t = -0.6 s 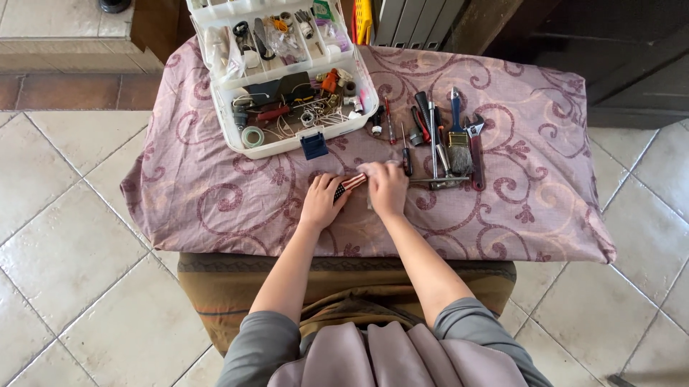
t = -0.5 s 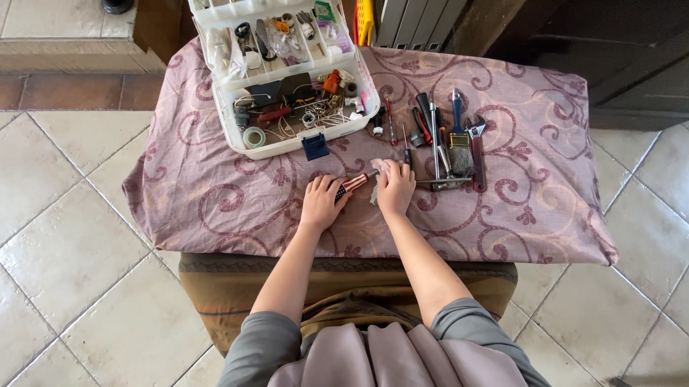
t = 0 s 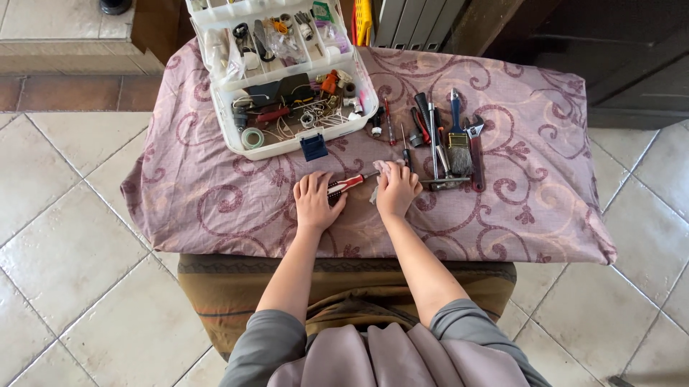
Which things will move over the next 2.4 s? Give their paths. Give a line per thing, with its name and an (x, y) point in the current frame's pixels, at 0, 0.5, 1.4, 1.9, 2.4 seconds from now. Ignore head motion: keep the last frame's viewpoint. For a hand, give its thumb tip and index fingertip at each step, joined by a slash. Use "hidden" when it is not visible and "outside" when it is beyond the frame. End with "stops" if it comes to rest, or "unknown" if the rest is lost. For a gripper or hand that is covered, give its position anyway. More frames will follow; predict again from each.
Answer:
right hand: (384, 172)/(388, 163) (376, 176)/(376, 166) (360, 188)/(356, 174) (366, 177)/(367, 171) (371, 174)/(375, 168)

